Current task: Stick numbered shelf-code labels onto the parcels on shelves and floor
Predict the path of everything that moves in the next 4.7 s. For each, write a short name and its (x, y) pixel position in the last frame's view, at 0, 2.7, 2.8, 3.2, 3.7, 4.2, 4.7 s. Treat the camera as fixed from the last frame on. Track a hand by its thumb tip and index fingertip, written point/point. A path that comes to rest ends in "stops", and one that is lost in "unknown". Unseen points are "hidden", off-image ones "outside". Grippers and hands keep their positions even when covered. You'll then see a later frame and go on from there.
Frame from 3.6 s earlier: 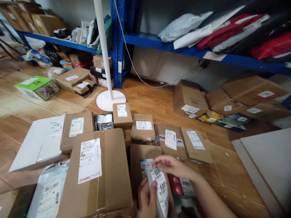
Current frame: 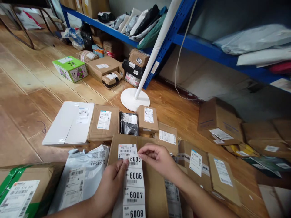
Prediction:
strip of numbered labels: (134, 188) (143, 192) (143, 195) outside outside outside outside
label 6006: (134, 177) (149, 181) (148, 180) (113, 211) outside (57, 199) (90, 145)
label 6007: (134, 196) (145, 192) (145, 191) outside outside outside (50, 216)
label 6008: (135, 213) hidden (142, 207) outside outside outside hidden
left hand: (130, 160)/(134, 169) (138, 190)/(132, 194) (138, 191)/(130, 196) outside outside (45, 207)/(56, 207) outside/(57, 217)

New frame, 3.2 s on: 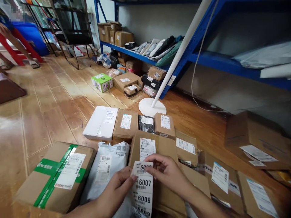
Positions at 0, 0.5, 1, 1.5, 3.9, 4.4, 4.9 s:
strip of numbered labels: (143, 189) (107, 197) (97, 187) (94, 196) (107, 190) (96, 185) (82, 175)
label 6006: (144, 168) (113, 164) (103, 163) (116, 140) hidden hidden hidden
label 6007: (143, 183) (109, 182) (99, 175) (97, 175) (112, 152) (105, 150) (88, 153)
label 6008: (143, 200) (105, 201) (95, 191) hidden (110, 166) (103, 163) (84, 165)
label 6009: (142, 213) (122, 204) (107, 198) (96, 193) (108, 180) (100, 176) (80, 177)
label 6010: hidden hidden hidden (94, 204) (106, 192) (96, 187) (77, 188)
left hand: (139, 175)/(142, 183) (109, 168)/(113, 177) (99, 164)/(101, 169) (95, 178)/(99, 179) unknown
right hand: (144, 169)/(143, 165) (114, 161)/(118, 158) (104, 158)/(105, 158) (118, 140)/(117, 140) (112, 152)/(111, 152) (107, 149)/(108, 149) (87, 151)/(89, 149)

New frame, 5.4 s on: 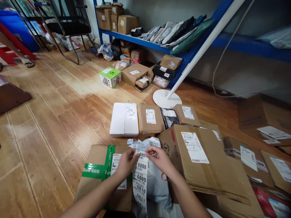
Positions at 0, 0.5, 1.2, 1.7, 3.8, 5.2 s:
strip of numbered labels: (140, 180) (149, 203) (138, 191) (137, 163) (139, 169) (187, 205)
label 6007: (141, 155) (126, 138) (127, 137) hidden hidden hidden
label 6008: (141, 167) (142, 172) (143, 180) hidden hidden hidden
label 6009: (140, 179) (154, 206) (139, 194) hidden hidden hidden
label 6010: (140, 190) (138, 196) (135, 204) hidden hidden hidden
left hand: (139, 153)/(139, 157) (149, 217)/(149, 211) (142, 190)/(140, 186) (123, 141)/(123, 136) (121, 149)/(124, 138) (185, 189)/(178, 189)
right hand: (145, 154)/(145, 154) (125, 138)/(125, 138) (127, 137)/(126, 138) (127, 138)/(126, 138) (133, 137)/(133, 137) (188, 197)/(184, 192)

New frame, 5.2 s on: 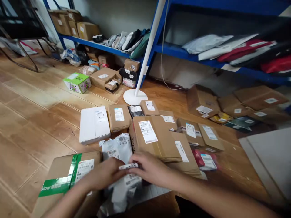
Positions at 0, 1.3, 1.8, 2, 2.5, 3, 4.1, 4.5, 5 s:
strip of numbered labels: (129, 174) (209, 195) (208, 193) (203, 199) (202, 204) (201, 203) (200, 205) (199, 204) (201, 195)
label 6008: hidden (209, 188) (211, 184) (217, 180) (224, 165) hidden (202, 160) stops
label 6009: hidden (209, 199) (207, 192) (207, 192) (206, 199) (205, 199) (204, 201) (204, 200) (204, 190)
label 6010: hidden hidden (205, 200) (204, 199) (202, 205) (202, 206) (200, 209) (200, 209) (200, 198)
red plastic parcel: (206, 160) (206, 160) (206, 160) (206, 160) (206, 160) (208, 158) (212, 157) (211, 158) (214, 159)
left hand: (127, 163)/(125, 166) (211, 187)/(203, 191) (212, 187)/(205, 190) (210, 194)/(202, 193) (209, 199)/(200, 199) (208, 199)/(201, 200) (206, 202)/(200, 202) (205, 201)/(199, 201) (202, 187)/(199, 194)
right hand: (130, 168)/(129, 166) (218, 191)/(212, 188) (218, 185)/(215, 185) (228, 184)/(224, 184) (234, 171)/(228, 169) (207, 158)/(233, 165) (206, 165)/(203, 165) (200, 160)/(212, 167) (219, 169)/(214, 172)

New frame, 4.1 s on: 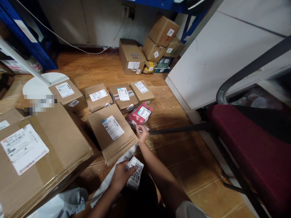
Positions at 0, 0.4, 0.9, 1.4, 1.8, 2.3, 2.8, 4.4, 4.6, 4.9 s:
strip of numbered labels: (135, 173) (133, 173) (131, 166) (127, 164) (126, 164) (129, 176) (112, 188) (114, 168) (115, 167) (112, 169)
label 6009: (137, 165) (137, 165) (132, 158) (127, 155) (126, 155) (128, 165) (132, 156) hidden hidden hidden
label 6010: (135, 177) (134, 178) (130, 170) (128, 167) (126, 166) (129, 175) hidden (114, 159) (114, 158) (111, 161)
label 6011: hidden hidden hidden hidden hidden (132, 186) hidden (115, 171) (115, 171) (112, 172)
left hand: (137, 166)/(136, 168) (136, 167)/(135, 167) (129, 158)/(132, 164) (125, 154)/(127, 159) (121, 153)/(125, 158) (132, 172)/(131, 173) (132, 184)/(129, 188) (109, 159)/(116, 160) (110, 159)/(117, 158) (108, 160)/(116, 163)
right hand: (137, 126)/(137, 126) (133, 124)/(144, 122) (141, 126)/(142, 129) (130, 152)/(131, 152) (128, 152)/(129, 152) (129, 160)/(132, 161) (125, 154)/(129, 151) (116, 155)/(118, 154) (117, 153)/(118, 153) (113, 158)/(115, 157)

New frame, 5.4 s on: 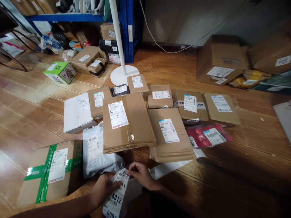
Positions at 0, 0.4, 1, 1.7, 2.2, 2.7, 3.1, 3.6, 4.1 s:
strip of numbered labels: (116, 195) (88, 215) (74, 210) (75, 187) (76, 192) (87, 216) outside (70, 217) (67, 195)
label 6010: (125, 174) (133, 151) hidden hidden hidden hidden hidden hidden hidden
label 6011: (120, 186) (92, 212) (80, 199) (81, 173) (81, 179) (93, 189) (105, 174) hidden hidden
left hand: (124, 181)/(122, 185) (89, 211)/outside (74, 198)/(81, 208) (76, 171)/(83, 179) (78, 178)/(86, 182) (87, 206)/(89, 207) outside (68, 207)/(79, 211) (61, 183)/(72, 184)
right hand: (127, 171)/(130, 171) (133, 150)/(137, 152) (80, 191)/(82, 185) (82, 171)/(86, 170) (81, 179)/(87, 174) (96, 183)/(99, 184) (101, 170)/(103, 170) (99, 172)/(101, 171) (71, 179)/(79, 174)

